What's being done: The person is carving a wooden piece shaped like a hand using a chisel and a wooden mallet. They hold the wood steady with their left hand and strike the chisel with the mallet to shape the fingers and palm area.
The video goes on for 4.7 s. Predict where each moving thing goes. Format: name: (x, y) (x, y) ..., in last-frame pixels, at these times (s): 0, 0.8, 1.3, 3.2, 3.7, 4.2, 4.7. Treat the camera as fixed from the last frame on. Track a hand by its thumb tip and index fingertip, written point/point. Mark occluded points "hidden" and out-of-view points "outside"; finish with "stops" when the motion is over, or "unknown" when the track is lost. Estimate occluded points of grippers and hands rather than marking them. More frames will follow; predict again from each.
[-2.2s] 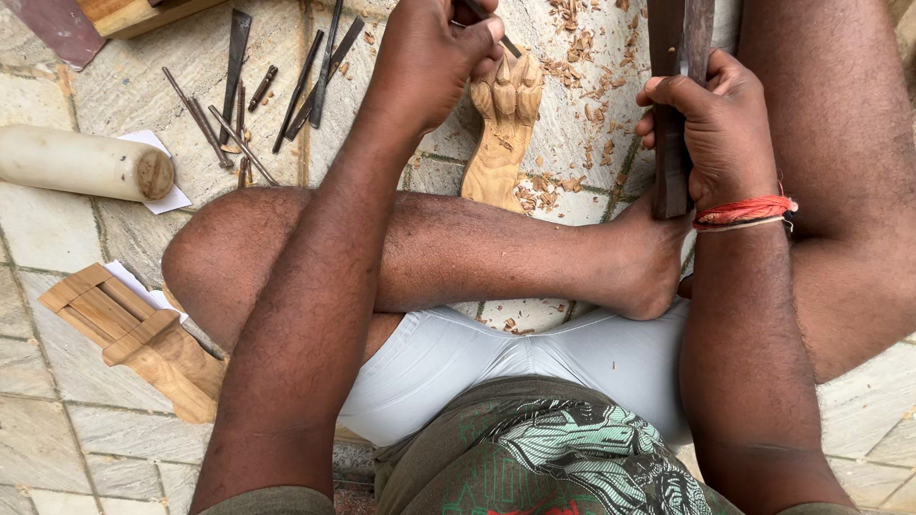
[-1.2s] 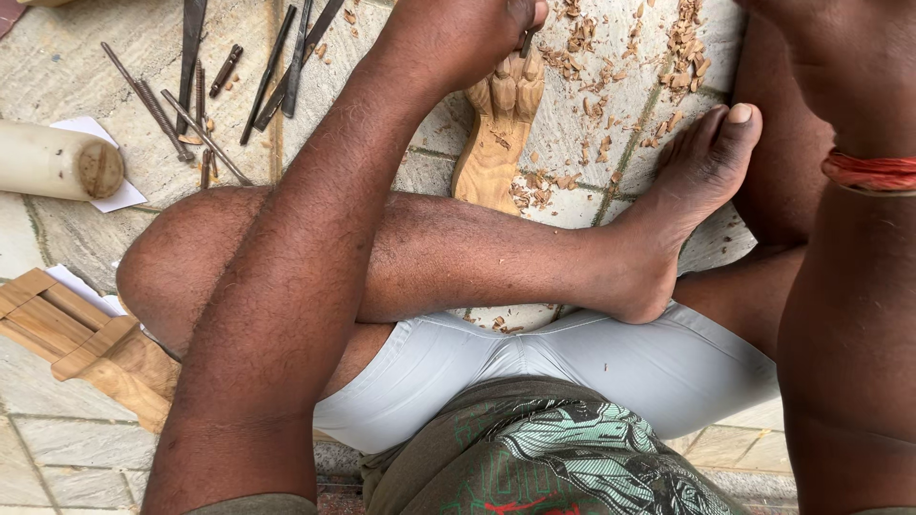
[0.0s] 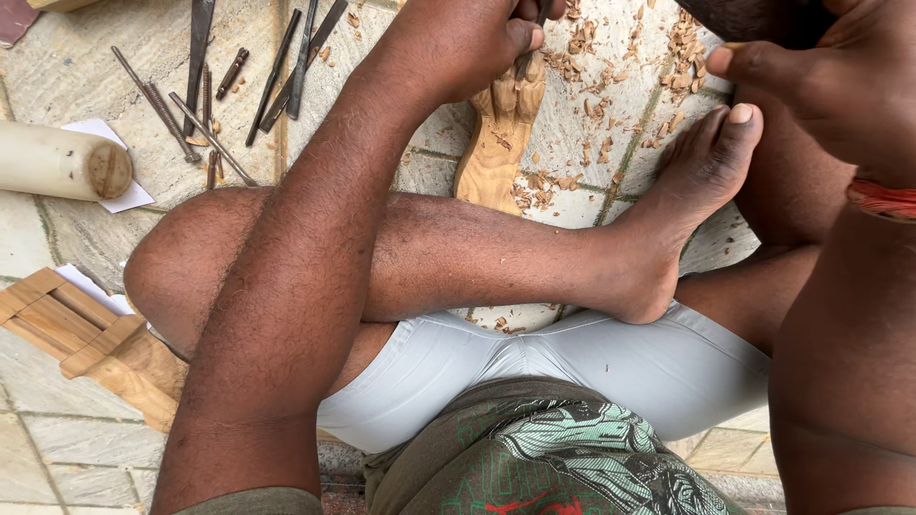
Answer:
dark wooden mallet: (751, 17) (785, 37) (776, 33) (770, 45) (832, 65) (810, 89) (580, 65)
thin dark chisel: (527, 51) (524, 44) (525, 52) (524, 55) (522, 19) (520, 24) hidden
left hand: (542, 28)/(545, 17) (532, 4)/(519, 23) (543, 17)/(524, 26) (540, 24)/(542, 19) (523, 34)/(516, 18) (521, 46)/(523, 37) (509, 64)/(518, 58)
right hand: (732, 49)/(740, 24) (741, 59)/(756, 7) (723, 62)/(733, 28) (723, 83)/(733, 52) (792, 75)/(790, 104) (751, 135)/(829, 34) (648, 171)/(692, 129)

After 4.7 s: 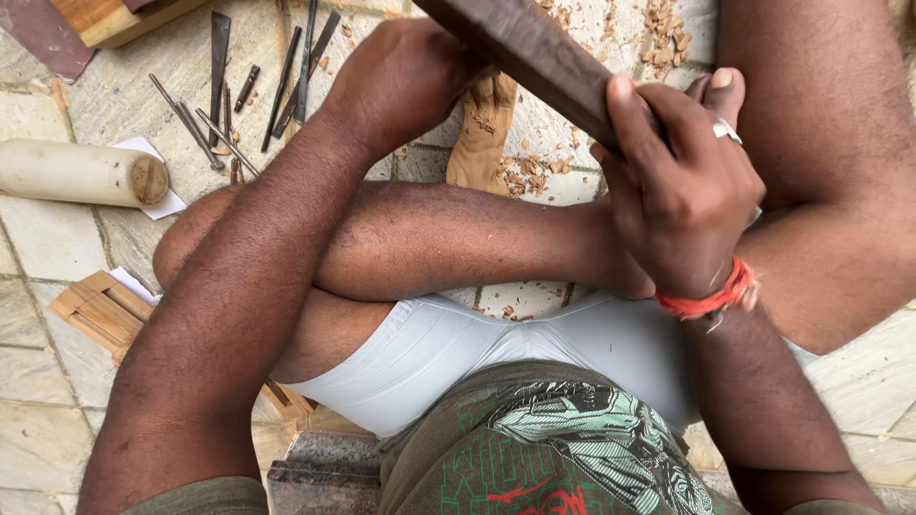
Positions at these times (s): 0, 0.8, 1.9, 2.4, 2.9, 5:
dark wooden mallet: (527, 50) (717, 70) (729, 90) (730, 94) (694, 45) hidden
thin dark chisel: hidden hidden (393, 73) (419, 77) hidden hidden
flat steel chisel: hidden hidden hidden (353, 37) (427, 21) outside
left hand: (484, 64)/(491, 58) (460, 3)/(446, 6) (388, 111)/(347, 95) (388, 68)/(378, 44) (461, 8)/(454, 2) outside
right hand: (606, 145)/(627, 95) (668, 121)/(764, 48) (701, 141)/(755, 50) (689, 148)/(746, 55) (660, 116)/(720, 3) unknown

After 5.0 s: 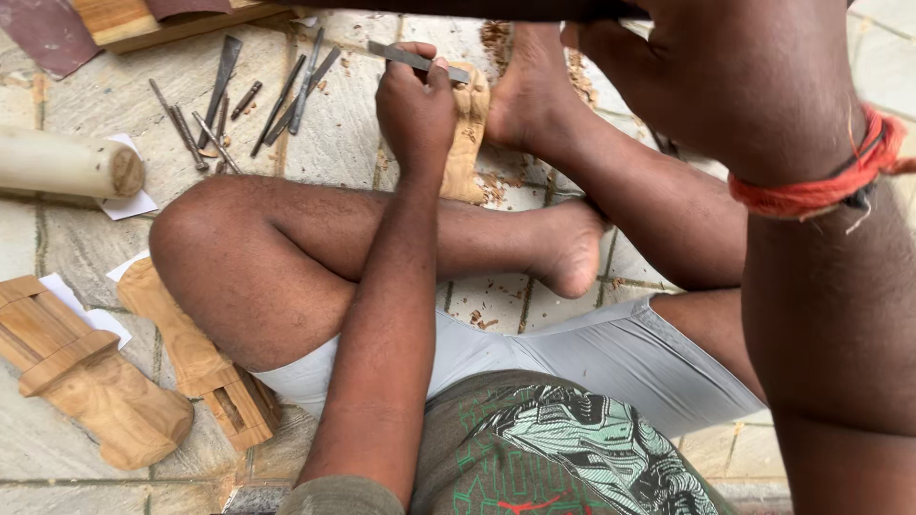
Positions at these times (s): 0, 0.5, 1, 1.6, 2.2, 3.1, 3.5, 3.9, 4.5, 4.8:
dark wooden mallet: hidden hidden hidden hidden (298, 28) (358, 33) (379, 35) (485, 51) (617, 72) (686, 83)
flat steel chisel: (419, 61) (416, 55) (415, 53) (419, 49) (405, 54) (410, 58) (414, 68) (411, 59) (385, 25) (385, 31)
left hand: (440, 63)/(429, 57) (438, 56)/(429, 49) (433, 55)/(426, 47) (436, 59)/(431, 47) (424, 52)/(411, 45) (426, 54)/(415, 46) (429, 63)/(417, 57) (430, 62)/(417, 55) (428, 40)/(411, 24) (405, 45)/(385, 19)

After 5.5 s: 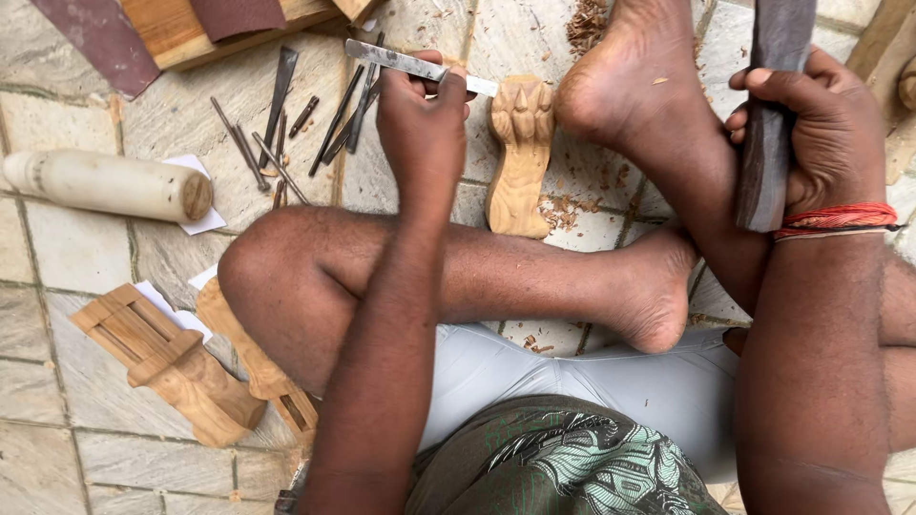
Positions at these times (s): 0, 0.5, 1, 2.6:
dark wooden mallet: (776, 93) (719, 101) (345, 52) (313, 69)
right hand: (763, 78)/(767, 63) (725, 50)/(738, 2) (568, 1)/outside (538, 16)/outside

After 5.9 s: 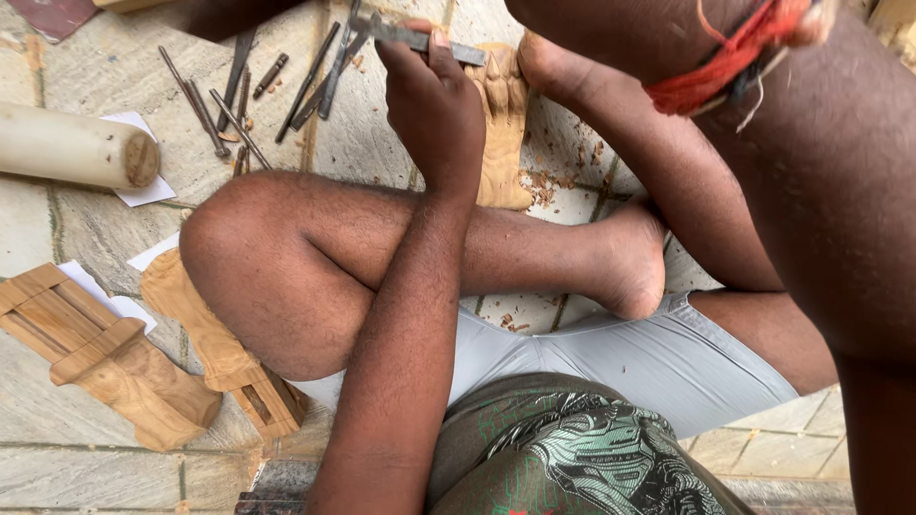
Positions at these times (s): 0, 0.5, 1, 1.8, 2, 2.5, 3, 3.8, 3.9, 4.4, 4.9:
dark wooden mallet: hidden hidden hidden (777, 69) (765, 58) (735, 4) (737, 10) (726, 5) outside (713, 11) (722, 27)
flat steel chisel: (422, 42) (439, 41) outside outside outside outside outside outside stops
left hand: (434, 46)/(419, 34) (442, 41)/(427, 28) (466, 8)/outside outside/(512, 1) (532, 0)/(521, 4) (527, 12)/(518, 7) (528, 12)/(525, 5) (520, 9)/(516, 7) (525, 8)/(522, 1) (519, 12)/(519, 5) (517, 12)/(515, 10)

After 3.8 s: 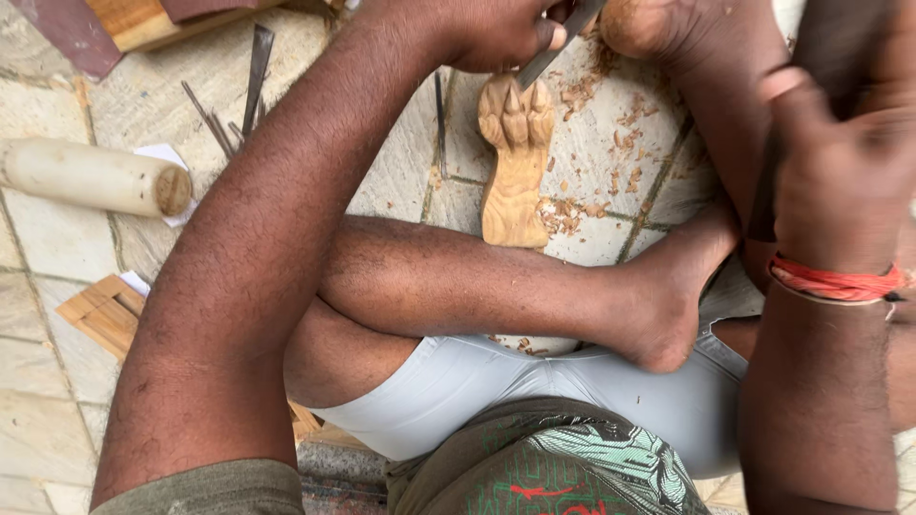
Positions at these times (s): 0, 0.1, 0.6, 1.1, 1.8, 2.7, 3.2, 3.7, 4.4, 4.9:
dark wooden mallet: (823, 72) (747, 55) (795, 84) (819, 89) (816, 96) (836, 125) (897, 127) (886, 115) (889, 100) (908, 104)
thin dark chisel: (439, 117) (439, 117) (439, 117) (439, 117) (439, 117) (439, 117) (439, 117) (438, 145) (431, 96) (525, 90)
flat steel chisel: (560, 37) (559, 41) (557, 38) (559, 39) (572, 44) (557, 31) (390, 181) hidden hidden (368, 190)
left hand: (550, 36)/(552, 24) (555, 38)/(558, 20) (549, 39)/(555, 22) (549, 36)/(552, 26) (576, 51)/(574, 37) (555, 19)/(536, 29) (384, 168)/(376, 154) (452, 174)/(425, 180) (440, 115)/(427, 128) (537, 122)/(539, 93)
right hand: (753, 104)/(817, 24) (739, 117)/(806, 21) (745, 114)/(827, 6) (766, 120)/(859, 24) (765, 124)/(845, 36) (808, 159)/(872, 79) (883, 163)/(886, 113) (881, 184)/outside (875, 191)/outside (882, 172)/outside

